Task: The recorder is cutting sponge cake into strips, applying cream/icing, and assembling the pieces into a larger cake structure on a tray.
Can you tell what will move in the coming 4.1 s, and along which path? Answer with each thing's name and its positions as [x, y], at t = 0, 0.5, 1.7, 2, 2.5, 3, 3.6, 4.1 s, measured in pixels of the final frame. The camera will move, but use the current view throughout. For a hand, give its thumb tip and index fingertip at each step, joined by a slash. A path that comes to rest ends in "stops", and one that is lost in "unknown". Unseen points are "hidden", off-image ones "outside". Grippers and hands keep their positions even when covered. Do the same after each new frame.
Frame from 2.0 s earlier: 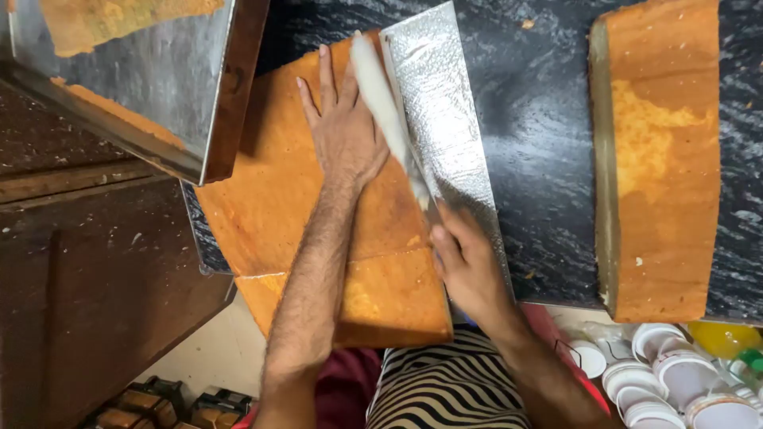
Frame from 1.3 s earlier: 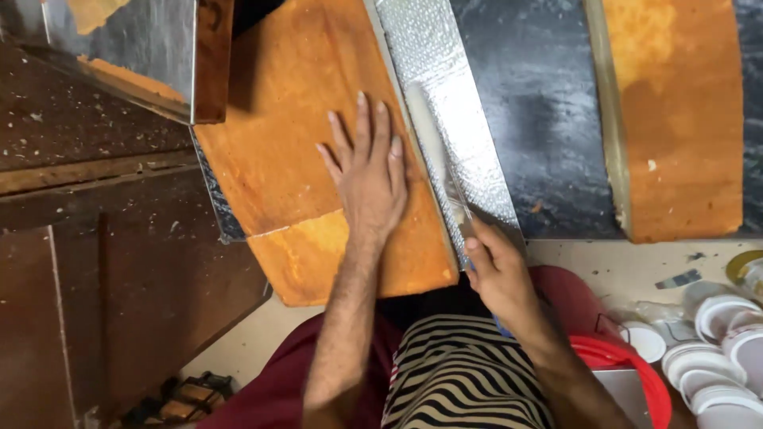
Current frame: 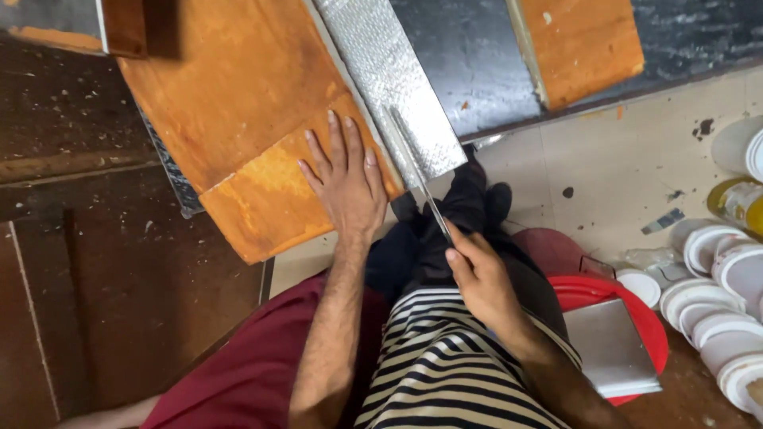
blue-handled icing spatula: [434, 209] [460, 233] outside outside hidden hidden outside outside
wide sponge cake strip with yellow patch: [578, 42] [578, 42] [578, 42] outside outside outside outside outside
left hand: [367, 150]/[346, 116] [369, 149]/[351, 117] [380, 16]/outside outside outside outside outside [635, 21]/outside
right hand: [447, 253]/[444, 222] [475, 298]/[472, 263] outside outside unknown

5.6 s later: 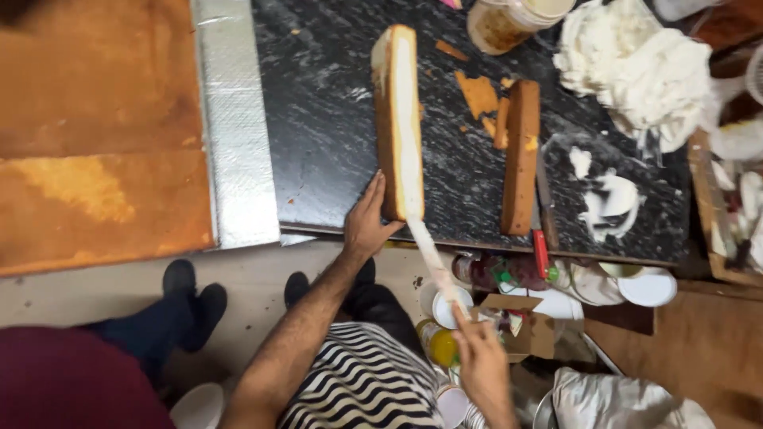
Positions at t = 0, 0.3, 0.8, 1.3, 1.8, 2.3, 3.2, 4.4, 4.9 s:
blue-handled icing spatula: [449, 292] [458, 227] [495, 53] [490, 255] [500, 116] [487, 236] [184, 156] [674, 187] [674, 272]
wide sponge cake strip with yellow patch: [399, 125] [401, 129] [412, 132] [414, 126] [411, 134] [413, 137] [359, 143] [404, 133] [391, 153]
left hand: [404, 225]/[378, 172] [413, 229]/[376, 173] [417, 233]/[383, 176] [424, 222]/[376, 171] [422, 231]/[379, 174] [425, 236]/[378, 182] [257, 382]/[233, 366] [424, 215]/[381, 197] [418, 219]/[395, 204]
right hand: [456, 335]/[455, 306] [478, 264]/[457, 236] [483, 95]/[477, 72] [508, 282]/[492, 260] [486, 142]/[475, 119] [499, 257]/[485, 237] [227, 157]/[234, 148] [623, 205]/[641, 195] [428, 154]/[381, 155]

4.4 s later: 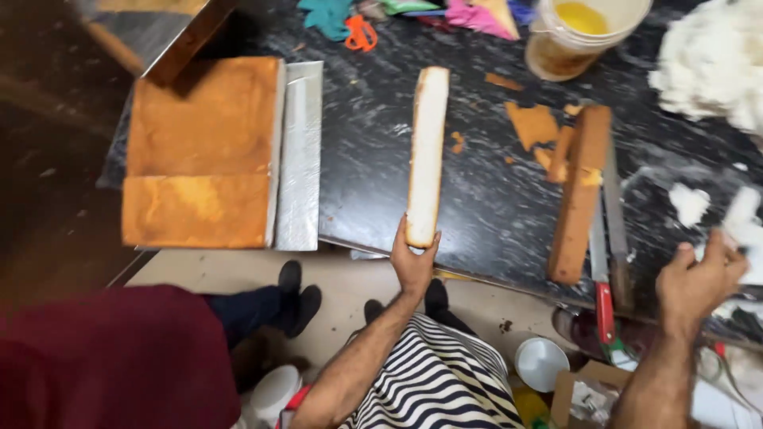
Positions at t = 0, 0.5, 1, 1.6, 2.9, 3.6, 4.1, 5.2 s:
blue-handled icing spatula: [733, 232] [693, 291] stops
wide sponge cake strip with yellow patch: [427, 157] [409, 176] [356, 159] [294, 153] [283, 138] [267, 123] [267, 104] [233, 83]
left hand: [439, 236]/[399, 215] [412, 236]/[399, 221] [342, 237]/[339, 219] [269, 239]/[285, 233] [246, 97]/[241, 72] [244, 115]/[235, 86] [252, 150]/[243, 124] [302, 118]/[275, 83]
right hand: [688, 251]/[716, 241] [452, 178]/[411, 177] [386, 128]/[376, 121] [309, 128]/[320, 109] [295, 91]/[306, 78] [286, 74]/[293, 54] [298, 136]/[312, 114] [338, 161]/[357, 141]

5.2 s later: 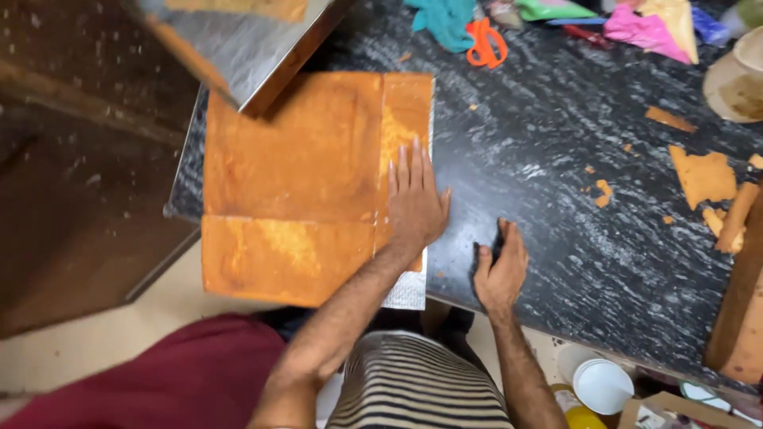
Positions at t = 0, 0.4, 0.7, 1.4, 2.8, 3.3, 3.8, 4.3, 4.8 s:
wide sponge cake strip with yellow patch: [405, 167] [405, 167] [405, 167] [377, 188] [323, 98] [323, 98] [323, 98] [328, 123] [370, 136]
large sponge cake on foil board: [314, 187] [314, 187] [314, 187] [314, 187] [314, 187] [314, 187] [314, 187] [274, 161] [279, 157]
left hand: [452, 190]/[427, 146] [455, 162]/[426, 117] [461, 136]/[430, 88] [323, 224]/[297, 192] [403, 138]/[387, 83] [401, 105]/[375, 48] [352, 99]/[324, 51] [185, 148]/[168, 123] [195, 159]/[167, 133]
right hand: [488, 244]/[516, 222] [493, 253]/[522, 230] [497, 256]/[530, 234] [413, 205]/[441, 174] [433, 185]/[469, 162] [434, 186]/[474, 164] [451, 164]/[482, 141] [380, 73]/[401, 47] [369, 81]/[389, 40]

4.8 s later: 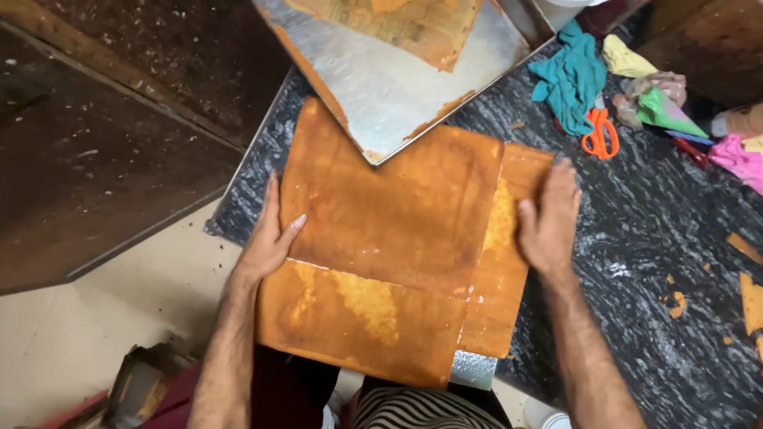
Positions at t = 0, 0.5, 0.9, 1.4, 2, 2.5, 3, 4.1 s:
wide sponge cake strip with yellow patch: [507, 253] [507, 253] [507, 253] [507, 253] [519, 253] [454, 221] [478, 211] [452, 281]
large sponge cake on foil board: [399, 248] [399, 248] [399, 248] [399, 248] [413, 253] [350, 227] [377, 213] [372, 230]
long knife with brown handle: hidden hidden hidden hidden hidden outside outside [647, 317]
left hand: [303, 217]/[273, 175] [375, 236]/[356, 189] [421, 325]/[394, 266] [379, 379]/[346, 368] [396, 396]/[385, 366] [356, 341]/[377, 310] [355, 340]/[381, 294] [307, 307]/[321, 298]
right hand: [530, 192]/[565, 159] [493, 190]/[524, 150] [469, 350]/[494, 277] [474, 376]/[488, 332] [488, 386]/[496, 335] outside/[674, 383] outside [646, 377]/[660, 377]

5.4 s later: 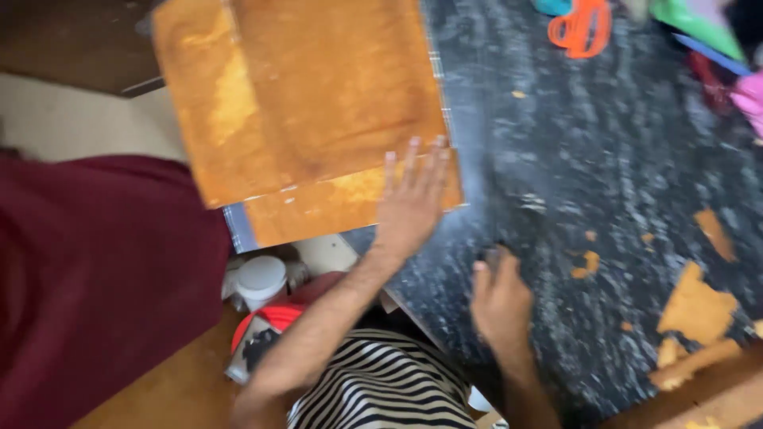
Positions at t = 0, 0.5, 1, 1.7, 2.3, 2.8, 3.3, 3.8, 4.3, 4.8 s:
wide sponge cake strip with yellow patch: [352, 199] [321, 178] [367, 166] [407, 140] stops
large sponge cake on foil board: [312, 101] [264, 80] [271, 80] [246, 114] stops
long knife with brown handle: [491, 197] [475, 205] [257, 279] [342, 265] [243, 266] [244, 258] [242, 255] [243, 251] stops
left hand: [432, 196]/[441, 150] [234, 227]/[203, 212] [231, 229]/[235, 205] [312, 219]/[270, 150] [244, 203]/[240, 189] [226, 204]/[213, 186] stops
right hand: [481, 263]/[497, 247] [460, 265]/[468, 271] [276, 338]/[278, 304] [344, 296]/[355, 280] [270, 306]/[275, 299] [272, 299]/[277, 296] [270, 298]/[278, 296] [272, 301]/[277, 295] [276, 305]/[281, 292] [273, 301]/[282, 289]

